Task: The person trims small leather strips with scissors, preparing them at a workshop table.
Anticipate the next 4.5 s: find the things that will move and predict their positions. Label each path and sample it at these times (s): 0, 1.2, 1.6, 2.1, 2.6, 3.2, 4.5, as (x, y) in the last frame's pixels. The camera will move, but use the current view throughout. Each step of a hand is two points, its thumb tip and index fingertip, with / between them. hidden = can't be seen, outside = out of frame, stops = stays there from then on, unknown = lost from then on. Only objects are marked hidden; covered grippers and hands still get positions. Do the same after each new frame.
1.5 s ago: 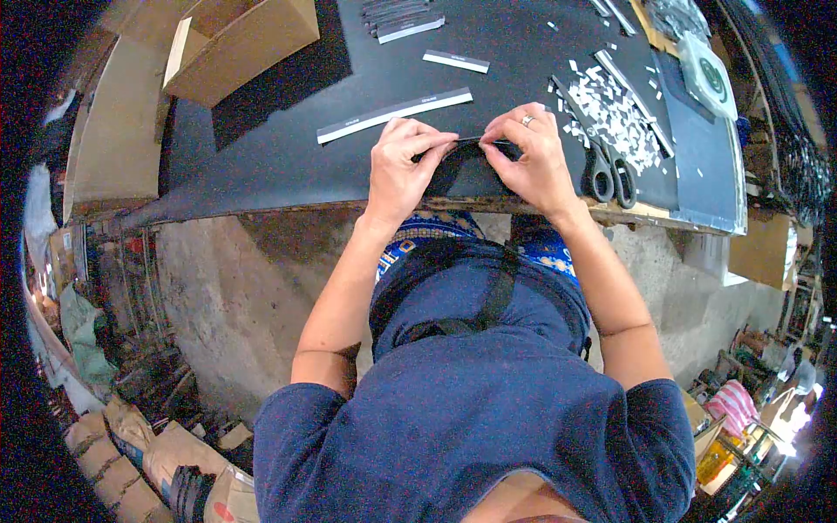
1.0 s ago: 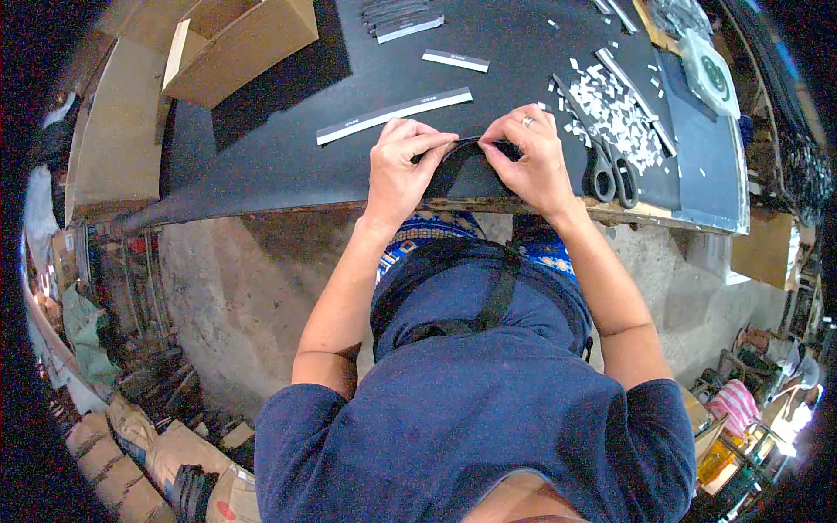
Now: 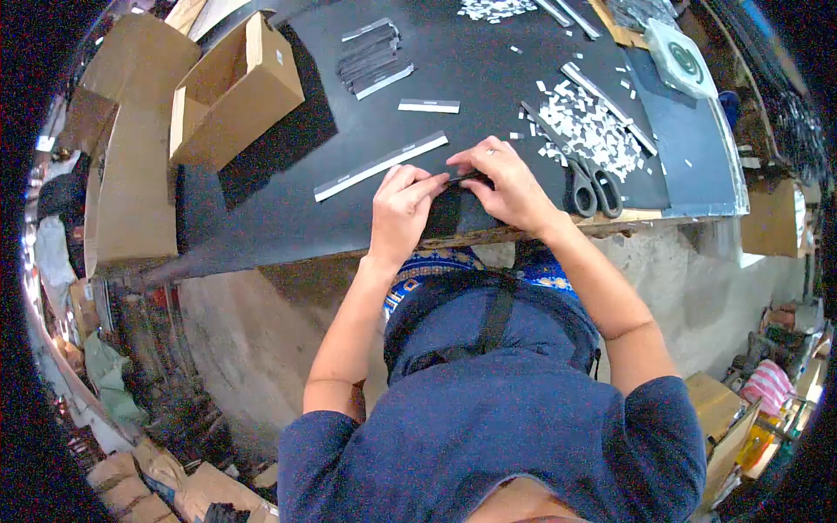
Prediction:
black-handled scissors: (577, 166) (572, 162) (583, 169) (582, 211) (578, 200) (579, 199) (623, 151)
short black and white leather strip: (454, 179) (517, 168) (520, 156) (520, 160) (526, 165) (530, 164) (572, 150)
left hand: (437, 188)/(444, 175) (521, 157)/(521, 160) (523, 144)/(524, 149) (527, 144)/(527, 150) (535, 151)/(535, 158) (538, 151)/(539, 157) (565, 156)/(567, 149)
right hand: (470, 181)/(455, 164) (587, 196)/(599, 162) (595, 191)/(589, 170) (580, 228)/(579, 205) (572, 220)/(572, 193) (575, 222)/(575, 193) (601, 173)/(615, 145)

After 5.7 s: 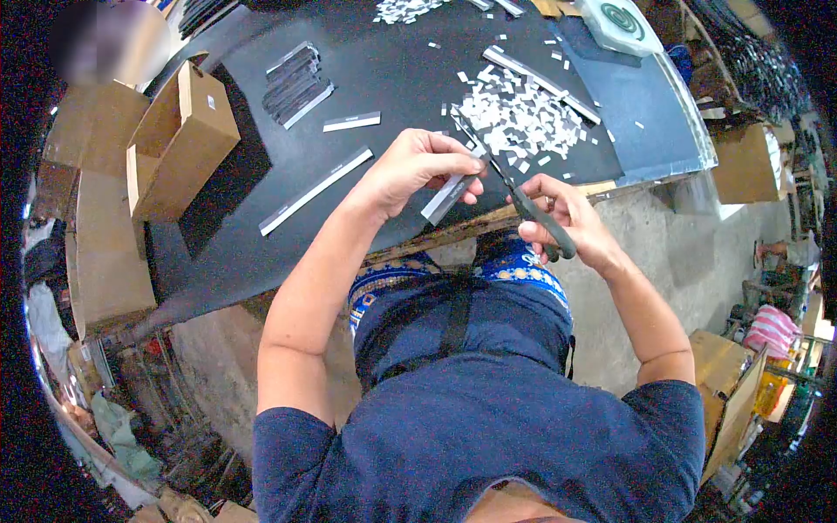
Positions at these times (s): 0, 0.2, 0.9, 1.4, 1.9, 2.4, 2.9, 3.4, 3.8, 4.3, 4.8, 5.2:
black-handled scissors: (519, 200) (519, 200) (520, 196) (523, 194) (548, 189) (624, 132) (617, 139) stops
short black and white leather strip: (452, 191) (451, 191) (453, 188) (455, 179) (446, 182) (418, 171) (418, 171) (416, 160) (412, 150) (416, 154) (414, 154) (401, 149)
left hand: (476, 164)/(478, 171) (476, 163)/(478, 172) (480, 162)/(481, 169) (485, 157)/(486, 163) (469, 157)/(471, 167) (426, 146)/(432, 146) (423, 151)/(430, 154) (414, 151)/(421, 149) (416, 139)/(425, 137) (411, 137)/(419, 138) (412, 142)/(418, 145) (392, 132)/(398, 128)
right hand: (514, 229)/(517, 203) (516, 229)/(516, 204) (517, 226)/(516, 202) (517, 224)/(518, 196) (531, 204)/(534, 173) (619, 141)/(639, 137) (655, 159)/(659, 149) (544, 298)/(543, 300) (525, 212)/(524, 213) (531, 210)/(531, 213) (533, 224)/(533, 225) (547, 249)/(548, 249)

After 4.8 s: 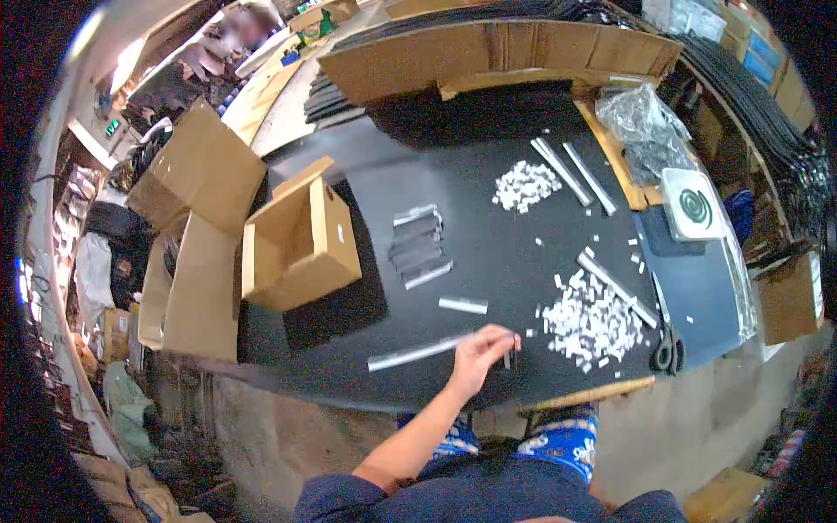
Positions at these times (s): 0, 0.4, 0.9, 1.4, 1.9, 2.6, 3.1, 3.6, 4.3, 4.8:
left hand: (509, 342)/(513, 344) (497, 333)/(502, 331) (492, 331)/(496, 331) (494, 335)/(494, 331) (500, 337)/(500, 334) (503, 336)/(503, 334) (505, 335)/(504, 332) (491, 326)/(502, 330) (496, 337)/(504, 332) (496, 356)/(501, 349)
right hand: (587, 385)/(587, 386) (594, 408)/(595, 407) (619, 419)/(620, 418) (529, 374)/(542, 364) (526, 363)/(534, 347) (532, 360)/(538, 350) (532, 361)/(537, 349) stops

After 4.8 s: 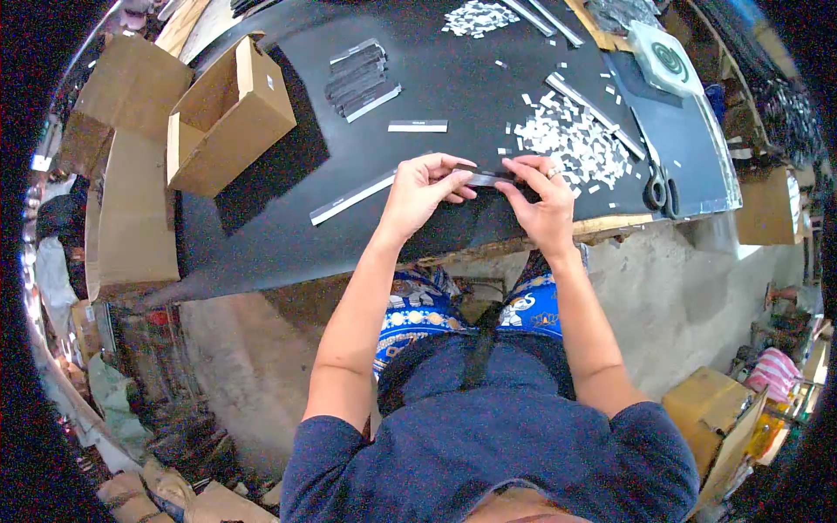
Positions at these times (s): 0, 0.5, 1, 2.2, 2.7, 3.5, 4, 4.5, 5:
short black and white leather strip: (481, 179) (475, 175) (421, 127) stops
short black and white leather strip: hidden (516, 159) (499, 173) stops
long black and white leather strip: (366, 192) (366, 192) (366, 192) (388, 193) stops
left hand: (467, 174)/(472, 168) (452, 155)/(454, 153) (394, 120)/(378, 111) (401, 193)/(401, 184) stops
right hand: (505, 182)/(510, 164) (525, 174)/(522, 162) (518, 178)/(521, 173) (466, 194)/(465, 176) (459, 190)/(461, 183) (459, 188)/(458, 181) (461, 187)/(460, 179) (459, 202)/(452, 184) (456, 203)/(447, 180)

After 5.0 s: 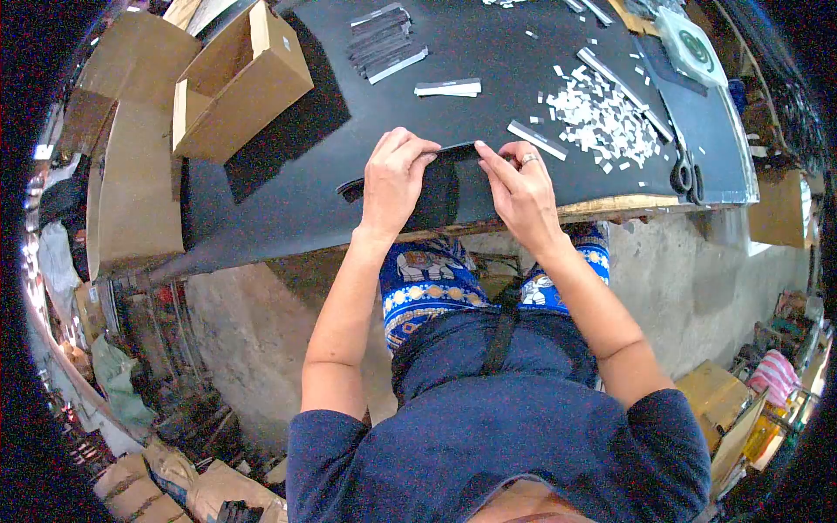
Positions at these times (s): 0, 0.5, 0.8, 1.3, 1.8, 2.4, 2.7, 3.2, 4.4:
long black and white leather strip: (412, 158) (412, 157) (413, 157) (412, 158) (413, 158) (385, 153) (408, 160) (419, 166) (440, 168)
left hand: (431, 154)/(432, 148) (429, 154)/(432, 147) (430, 155)/(431, 147) (429, 155)/(431, 147) (429, 154)/(431, 146) (392, 158)/(389, 129) (420, 155)/(425, 126) (429, 167)/(434, 153) (457, 173)/(458, 156)
right hand: (487, 170)/(480, 144) (488, 171)/(480, 142) (488, 170)/(481, 142) (490, 172)/(481, 143) (488, 166)/(483, 146) (448, 143)/(449, 140) (458, 144)/(458, 140) (488, 157)/(488, 152) (508, 189)/(526, 118)

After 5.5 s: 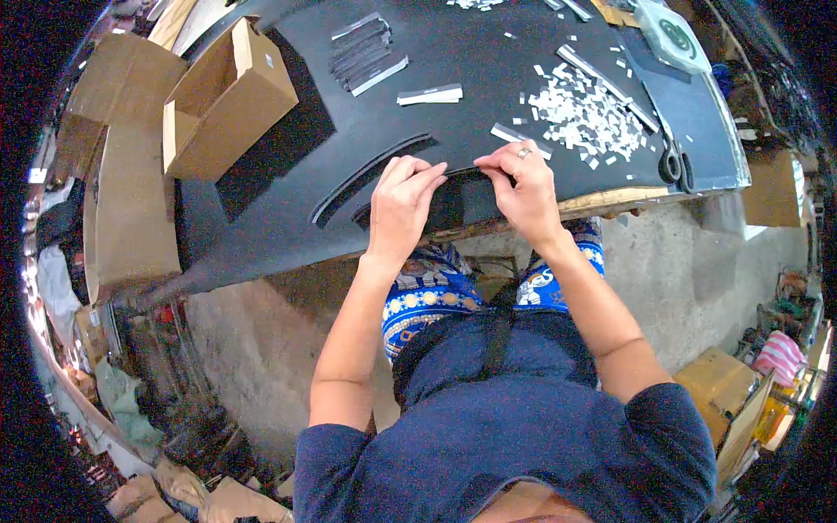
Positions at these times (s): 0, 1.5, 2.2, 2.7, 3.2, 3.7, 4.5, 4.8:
right hand: (490, 167)/(484, 164) (481, 177)/(480, 172) (476, 175)/(472, 170) (476, 175)/(472, 170) (474, 172)/(475, 167) (472, 171)/(474, 166) (473, 169)/(473, 164) (474, 167)/(465, 154)

